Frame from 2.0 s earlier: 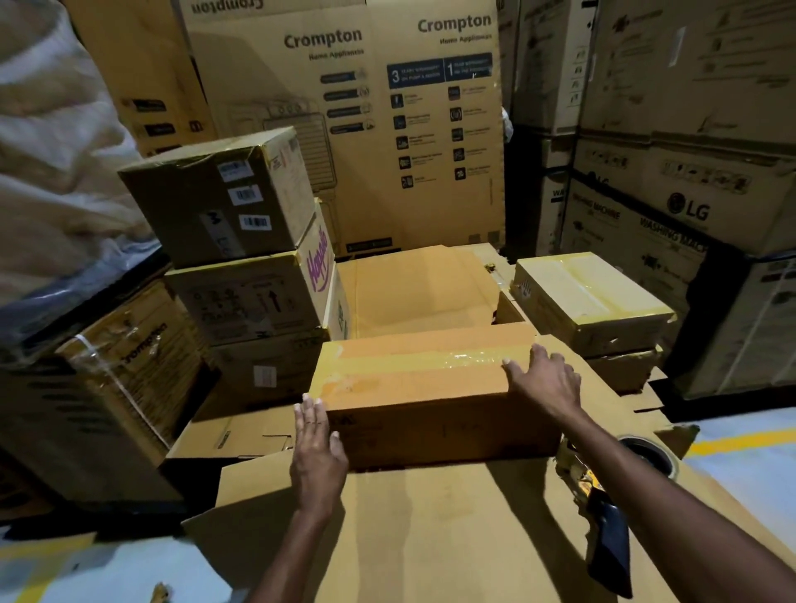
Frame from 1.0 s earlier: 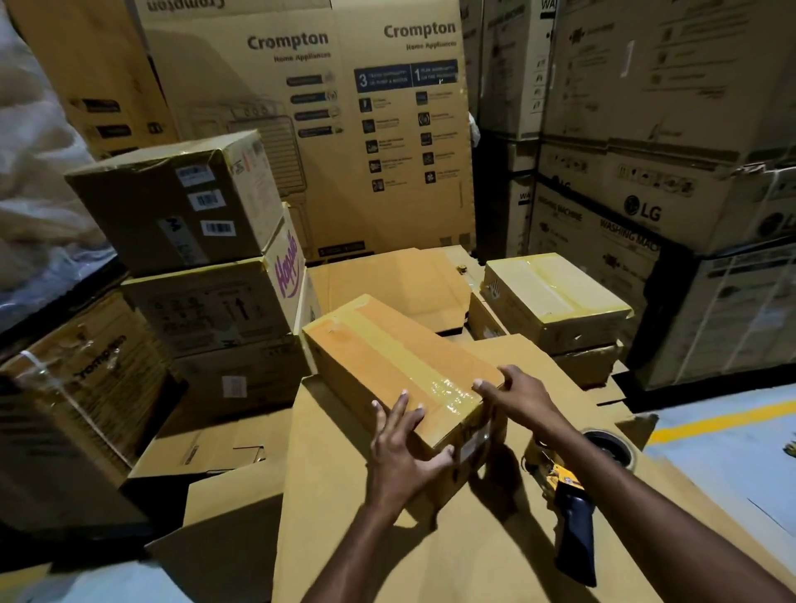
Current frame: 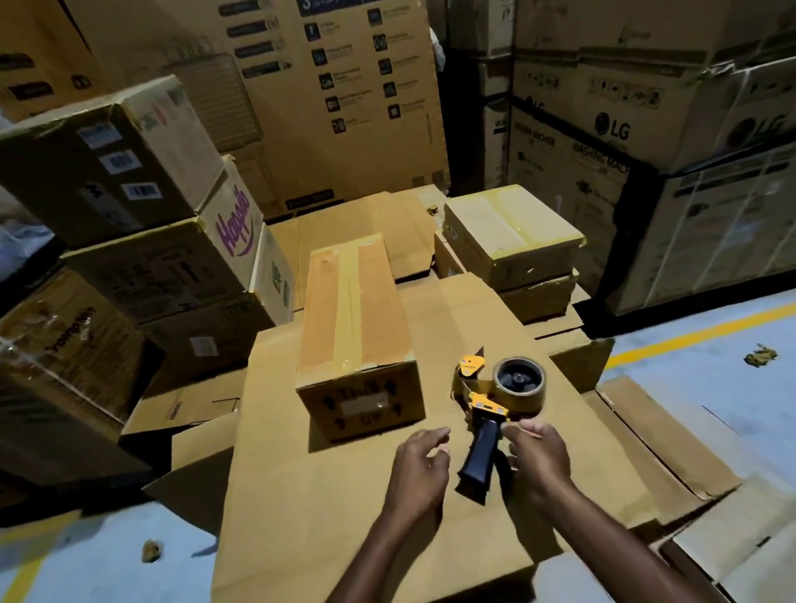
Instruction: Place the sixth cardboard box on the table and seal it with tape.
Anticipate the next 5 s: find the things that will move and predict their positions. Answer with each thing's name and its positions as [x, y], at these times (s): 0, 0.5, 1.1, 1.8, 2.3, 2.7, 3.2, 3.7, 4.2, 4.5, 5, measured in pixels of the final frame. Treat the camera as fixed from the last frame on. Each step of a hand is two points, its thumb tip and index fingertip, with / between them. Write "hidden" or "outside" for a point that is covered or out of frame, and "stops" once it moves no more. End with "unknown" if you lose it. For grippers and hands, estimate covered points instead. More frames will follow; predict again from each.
yellow and black tape dispenser: [494, 407] [500, 409] [502, 389] [413, 312] [357, 312] [354, 324] [358, 329] [355, 338] [356, 344] stops
left hand: [443, 451]/[452, 429] [492, 462]/[490, 469] [440, 431]/[431, 404] [327, 380]/[360, 389] [305, 360]/[323, 369] [296, 367]/[303, 369] [278, 377]/[282, 380] [284, 385]/[289, 390] [282, 398]/[290, 408] [291, 378]/[283, 409] [292, 378]/[283, 407]
right hand: [503, 427]/[511, 431] [486, 429]/[480, 444] [475, 412]/[499, 418] [405, 359]/[423, 360] [361, 352]/[368, 358] [365, 359]/[378, 360] [373, 360]/[390, 359] [377, 362]/[392, 362] [376, 369]/[391, 371] [371, 369]/[384, 372] [382, 370]/[395, 372]

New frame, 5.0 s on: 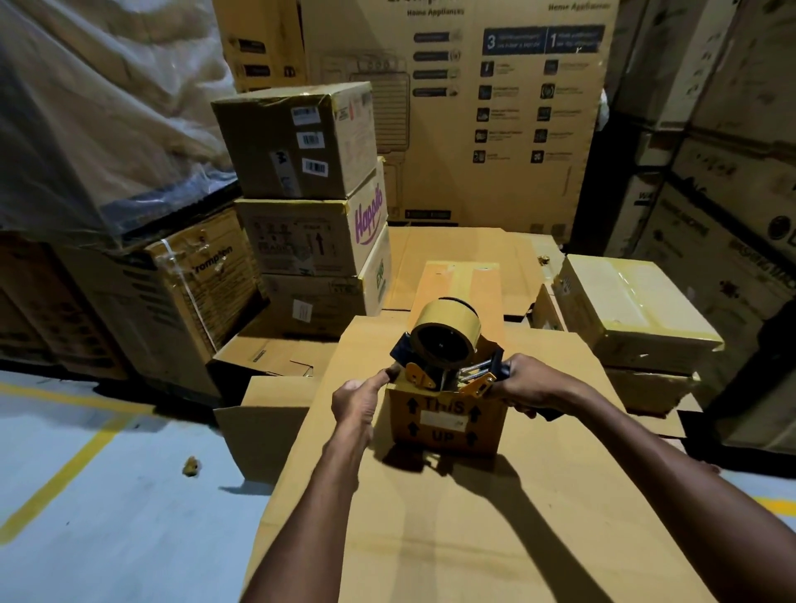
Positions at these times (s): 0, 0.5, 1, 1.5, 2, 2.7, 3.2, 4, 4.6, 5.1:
yellow and black tape dispenser: [454, 362] [510, 370] [514, 379] [550, 393] [550, 399] [546, 423] [598, 455] stops
left hand: [394, 366]/[375, 389] [409, 365]/[377, 378] [419, 370]/[378, 388] [474, 370]/[462, 363] [466, 376]/[462, 374] [459, 375]/[457, 377] [458, 373]/[456, 376] [467, 375]/[464, 384] stops
right hand: [483, 392]/[493, 400] [538, 405]/[550, 411] [554, 414]/[561, 421] [582, 438]/[586, 444] [582, 445]/[590, 451] [561, 476]/[566, 481] [574, 485]/[590, 495] [532, 403]/[516, 406] [520, 398]/[512, 407] [536, 398]/[532, 403]

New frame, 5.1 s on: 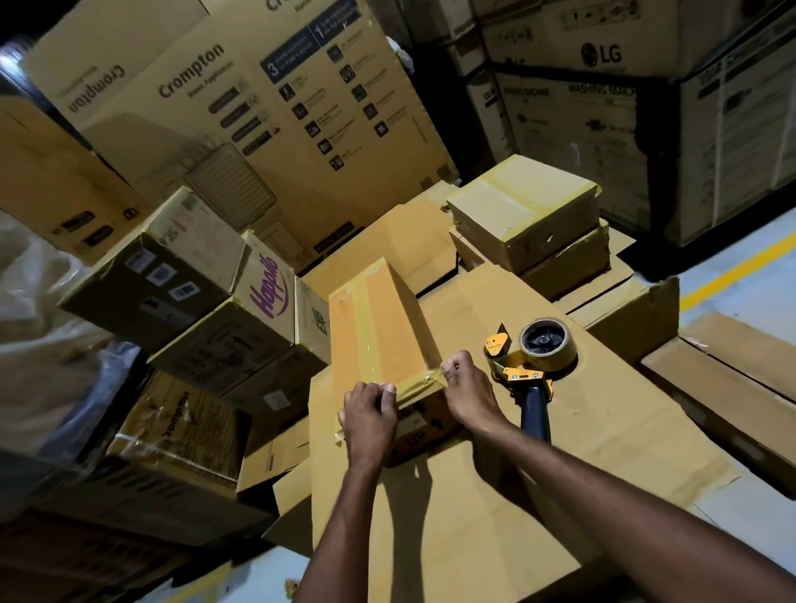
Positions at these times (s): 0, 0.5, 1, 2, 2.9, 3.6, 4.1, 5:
left hand: [387, 386]/[391, 393] [389, 385]/[391, 393] [389, 383]/[389, 394] [408, 372]/[388, 395] [423, 380]/[425, 375] [428, 383]/[438, 390] stops
right hand: [448, 364]/[449, 369] [453, 370]/[452, 369] [441, 346]/[440, 356] [445, 361]/[441, 373] [445, 359]/[442, 377] [451, 359]/[449, 373] stops

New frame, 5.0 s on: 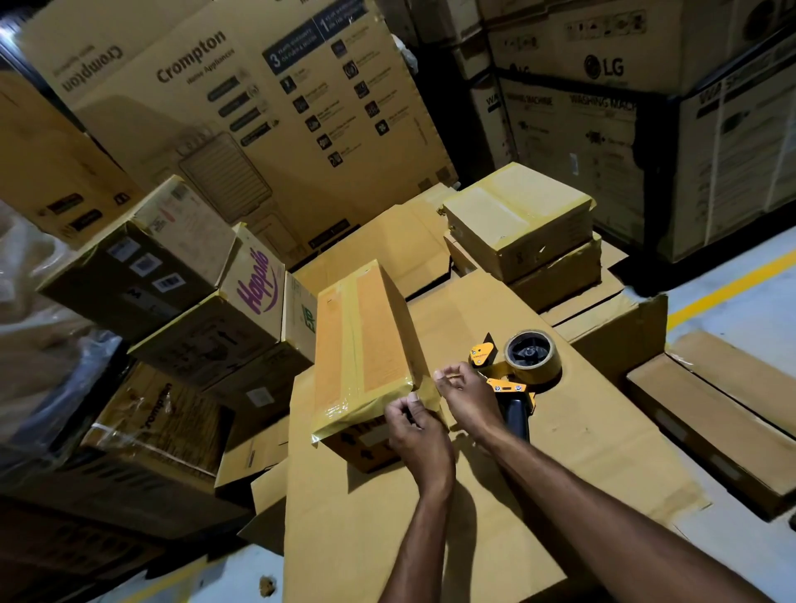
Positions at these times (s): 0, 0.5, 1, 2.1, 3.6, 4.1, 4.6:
left hand: [407, 395]/[415, 402] [407, 399]/[414, 405] [405, 393]/[411, 399] [409, 395]/[412, 397] [385, 407]/[392, 411] [388, 410]/[384, 422] [374, 399]/[370, 400]
right hand: [438, 369]/[441, 375] [425, 376]/[429, 390] [417, 369]/[423, 378] [412, 367]/[418, 373] [398, 366]/[406, 373] [395, 382]/[404, 375] [413, 382]/[411, 391]

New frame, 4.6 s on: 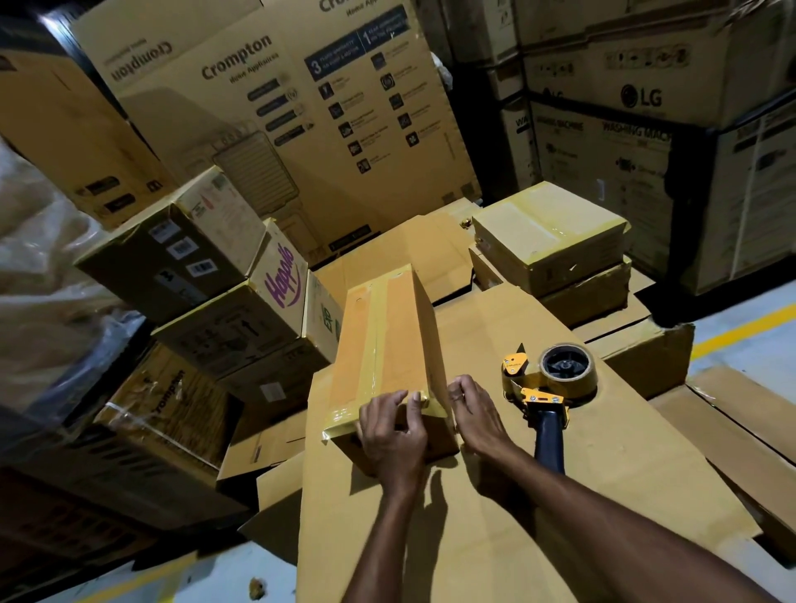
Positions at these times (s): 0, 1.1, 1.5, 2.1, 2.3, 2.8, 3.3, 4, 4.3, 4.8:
left hand: [412, 397]/[408, 397] [422, 398]/[414, 395] [429, 401]/[413, 396] [414, 420]/[411, 391] [403, 423]/[407, 390] [380, 411]/[369, 404] [389, 422]/[370, 409] [350, 428]/[318, 406] [360, 421]/[315, 401] [330, 440]/[325, 430]
right hand: [450, 383]/[446, 393] [436, 421]/[442, 413] [436, 399]/[439, 403] [429, 405]/[435, 395] [426, 410]/[435, 392] [402, 405]/[416, 370] [395, 418]/[414, 374] [368, 409]/[381, 380] [371, 409]/[383, 382] [364, 421]/[385, 385]

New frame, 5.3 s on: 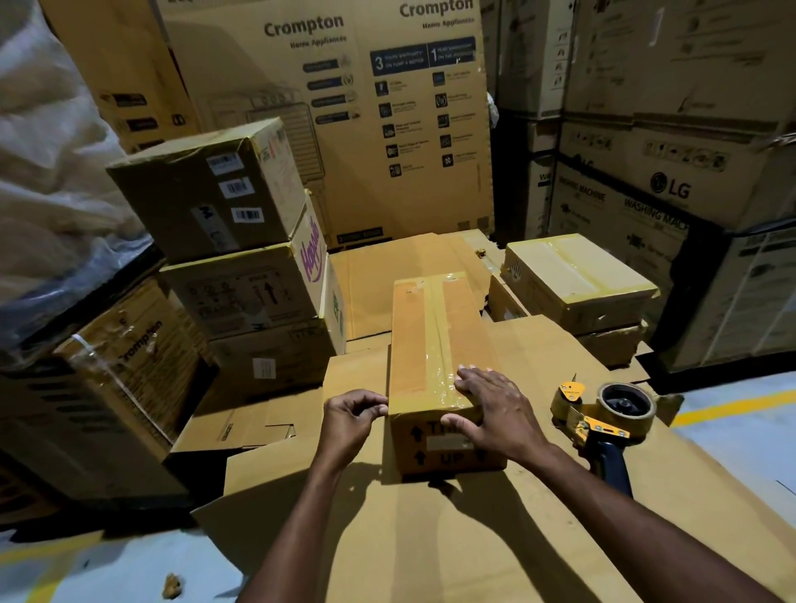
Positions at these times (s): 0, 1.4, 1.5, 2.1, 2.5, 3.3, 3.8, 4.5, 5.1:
long brown cardboard box marked THIS UP: [442, 372] [442, 372] [442, 372] [442, 372] [442, 372] [472, 374] [506, 273] [544, 207] [573, 191]
left hand: [381, 411]/[388, 406] [387, 420]/[390, 404] [384, 418]/[390, 401] [391, 421]/[396, 410] [379, 401]/[389, 398] [466, 403]/[454, 414] [541, 352]/[524, 358] [581, 254]/[547, 269] [610, 219]/[577, 229]
right hand: [444, 416]/[455, 378] [500, 432]/[498, 386] [490, 428]/[493, 387] [505, 422]/[508, 402] [520, 385]/[513, 396] [547, 384]/[535, 412] [633, 310]/[601, 315] [646, 236]/[627, 244] [658, 210]/[637, 222]

